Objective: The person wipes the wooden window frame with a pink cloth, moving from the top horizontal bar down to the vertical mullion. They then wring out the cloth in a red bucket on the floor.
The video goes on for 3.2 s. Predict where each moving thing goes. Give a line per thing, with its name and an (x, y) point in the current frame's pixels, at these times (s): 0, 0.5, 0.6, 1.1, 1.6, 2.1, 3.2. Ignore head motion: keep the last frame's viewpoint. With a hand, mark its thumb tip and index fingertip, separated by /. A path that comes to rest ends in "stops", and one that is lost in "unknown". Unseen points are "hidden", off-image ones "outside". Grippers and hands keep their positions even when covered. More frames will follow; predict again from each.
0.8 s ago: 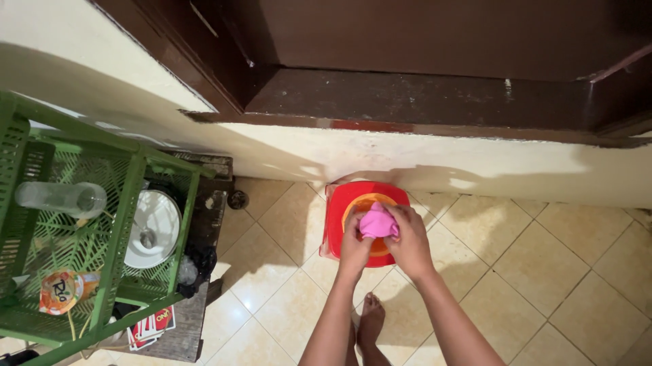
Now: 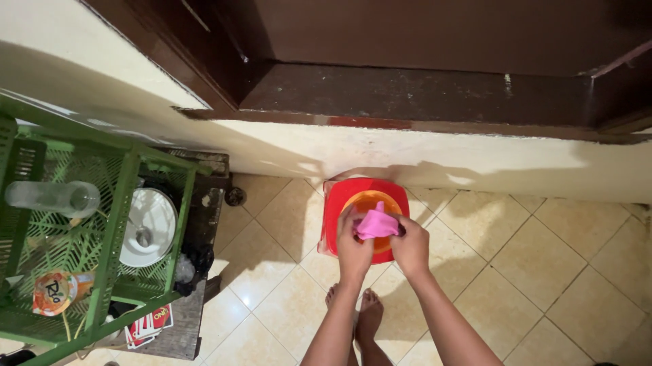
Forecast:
left hand: (374, 227)/(364, 216) (376, 232)/(372, 212) (379, 233)/(371, 209) (397, 242)/(382, 218) (379, 236)/(371, 208) (366, 216)/(366, 209) (372, 232)/(386, 209)
right hand: (394, 232)/(388, 213) (393, 232)/(388, 213) (394, 235)/(391, 214) (384, 225)/(379, 213) (375, 230)/(377, 225) (375, 225)/(379, 217) (377, 234)/(381, 234)

